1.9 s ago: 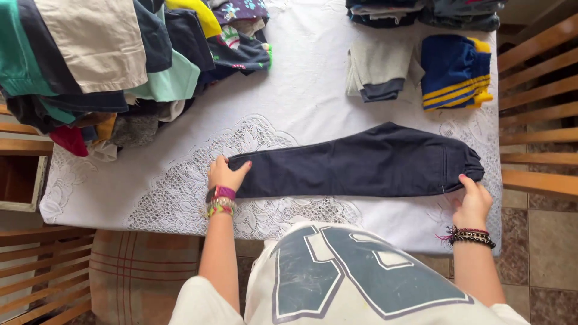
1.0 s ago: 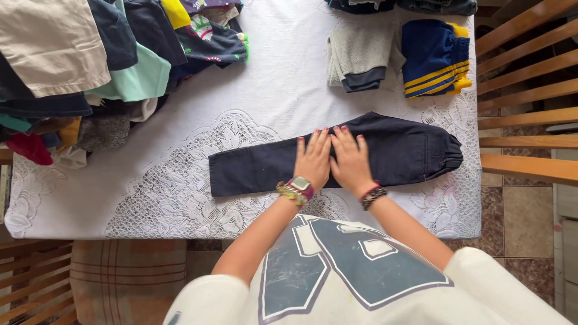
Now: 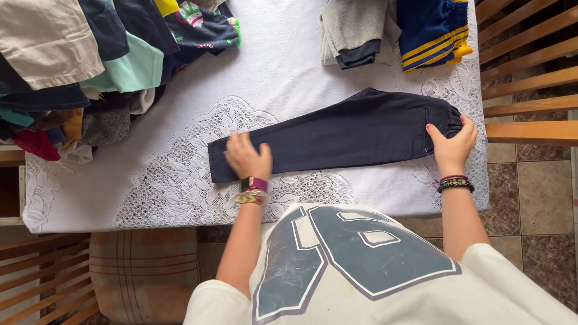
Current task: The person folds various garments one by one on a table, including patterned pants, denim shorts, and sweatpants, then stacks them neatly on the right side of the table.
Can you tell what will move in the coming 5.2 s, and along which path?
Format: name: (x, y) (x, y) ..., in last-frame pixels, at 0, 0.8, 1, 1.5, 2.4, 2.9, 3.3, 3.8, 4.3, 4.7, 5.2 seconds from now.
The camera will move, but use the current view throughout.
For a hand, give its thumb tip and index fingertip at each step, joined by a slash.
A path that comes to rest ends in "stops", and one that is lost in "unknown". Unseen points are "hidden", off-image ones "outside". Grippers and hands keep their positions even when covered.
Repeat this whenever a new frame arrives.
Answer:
dark navy pants: (343, 134) (310, 141) (306, 138) (302, 132) (345, 117) (353, 112) outside (366, 8) (359, 13) stops
beige khaki pants: (50, 38) (50, 38) (50, 38) (50, 38) (50, 38) (50, 38) (50, 38) (50, 38) (50, 38) outside outside
left hand: (264, 145)/(245, 132) (320, 112)/(328, 122) (321, 131)/(313, 127) (224, 157)/(194, 159) (334, 136)/(332, 124) (305, 128)/(300, 121) (280, 101)/(290, 100) (241, 115)/(250, 112) (224, 110)/(217, 104) (58, 52)/(25, 70) (227, 85)/(230, 85)
right hand: (432, 124)/(464, 116) (358, 123)/(366, 107) (327, 135)/(324, 117) (317, 143)/(308, 124) (386, 113)/(373, 112) (354, 124)/(352, 118) (371, 38)/(372, 44) (358, 57)/(360, 63) (341, 70)/(343, 71) (338, 110)/(332, 108) (292, 86)/(273, 101)

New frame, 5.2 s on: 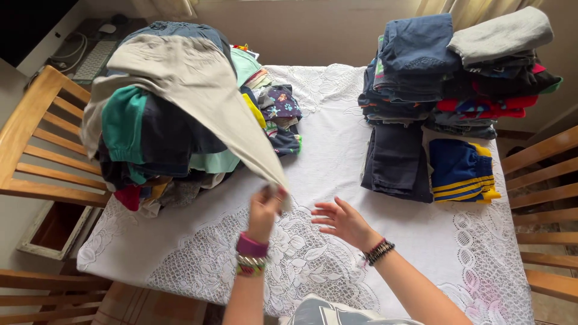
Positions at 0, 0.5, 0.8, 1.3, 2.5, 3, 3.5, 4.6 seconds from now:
beige khaki pants: (194, 90) (293, 194) (312, 207) (365, 221) (439, 190) (374, 239) (372, 236) (378, 236)
left hand: (287, 189)/(289, 189) (257, 209)/(275, 202) (316, 207)/(300, 184) (327, 261)/(328, 226) (322, 263)/(325, 259) (288, 248)/(279, 241) (271, 220)/(269, 223) (318, 235)/(305, 213)
right hand: (335, 198)/(316, 206) (336, 228)/(325, 195) (368, 257)/(340, 258) (389, 218)/(376, 202) (541, 174)/(533, 149) (475, 267)/(481, 266) (460, 248)/(471, 251) (427, 231)/(442, 214)

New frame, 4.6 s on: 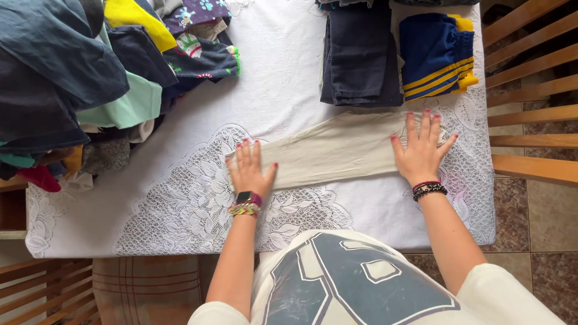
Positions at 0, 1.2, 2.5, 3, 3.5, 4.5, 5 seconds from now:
beige khaki pants: (343, 150) (330, 171) (362, 155) (476, 43) (469, 42) (446, 70) (446, 70)
slate blue pants: (63, 47) (63, 47) (63, 47) (63, 47) (63, 47) outside (82, 32)
left hand: (278, 162)/(260, 141) (251, 144)/(254, 145) (317, 153)/(306, 147) (312, 153)/(314, 149) (311, 156)/(313, 152) (110, 76)/(114, 93) (291, 146)/(286, 135)
right hand: (394, 134)/(410, 112) (376, 142)/(393, 120) (357, 145)/(359, 139) (454, 62)/(453, 76) (448, 63)/(444, 66) (326, 154)/(322, 154) (277, 118)/(252, 139)

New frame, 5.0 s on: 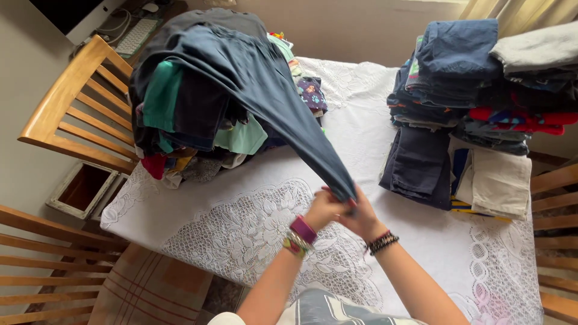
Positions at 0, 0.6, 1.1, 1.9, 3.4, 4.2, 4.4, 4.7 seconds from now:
slate blue pants: (262, 90) (357, 217) (369, 237) (366, 229) (410, 207) (431, 212) (378, 231) (378, 234)
left hand: (355, 205)/(353, 196) (338, 213)/(338, 198) (358, 249)/(360, 244) (350, 221)/(362, 210) (345, 202)/(339, 202) (329, 208)/(323, 207) (304, 210)/(290, 206) (296, 233)/(279, 231)
right hand: (350, 181)/(324, 191) (365, 265)/(355, 245) (393, 226)/(385, 218) (378, 241)/(379, 230) (464, 199)/(459, 192) (520, 240)/(525, 219) (464, 275)/(476, 274) (469, 266)/(482, 270)

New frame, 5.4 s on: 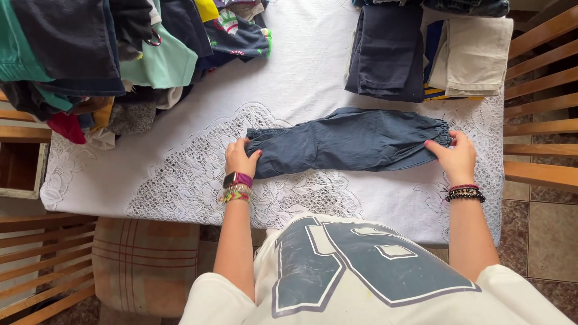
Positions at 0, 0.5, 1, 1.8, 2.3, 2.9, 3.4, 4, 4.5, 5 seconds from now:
slate blue pants: (348, 143) (349, 141) (351, 149) (347, 155) (351, 151) (352, 150) (324, 150) (315, 153) (342, 147) (346, 150)
left hand: (260, 151)/(250, 142) (251, 130)/(243, 130) (259, 136)/(245, 132) (308, 147)/(302, 137) (292, 161)/(279, 133) (346, 152)/(342, 131) (347, 136)/(346, 138) (277, 149)/(240, 142) (326, 138)/(319, 128) (326, 150)/(308, 141)
right hand: (428, 141)/(449, 133) (433, 144)/(453, 136) (440, 153)/(461, 140) (362, 155)/(365, 136) (393, 155)/(406, 130) (427, 151)/(439, 150) (353, 154)/(369, 136) (325, 167)/(321, 142) (330, 172)/(329, 138) (370, 148)/(377, 142)

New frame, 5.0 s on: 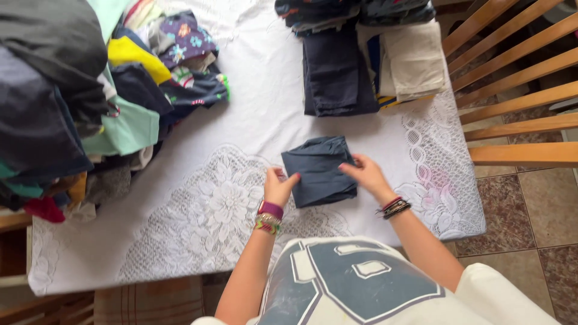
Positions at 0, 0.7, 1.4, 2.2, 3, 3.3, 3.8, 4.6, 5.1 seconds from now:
slate blue pants: (320, 172) (414, 53) (411, 61) stops
black sweatpants: (54, 45) (54, 45) (54, 45) (16, 11) (69, 43) (120, 106) (276, 154) (303, 144) (301, 178)
left hand: (301, 176)/(283, 170) (287, 166)/(285, 164) (179, 134)/(163, 124) (95, 55)/(36, 60) (196, 137)/(202, 126) (283, 205)/(291, 201) (230, 170)/(225, 167) (264, 113)/(253, 104) (253, 144)/(243, 136)
right hand: (341, 165)/(347, 157) (422, 75)/(422, 66) (383, 127)/(382, 126) (358, 140)/(357, 137) (271, 122)/(257, 137) (235, 109)/(213, 122) (287, 99)/(262, 99) (373, 91)/(336, 87) (324, 154)/(341, 147)

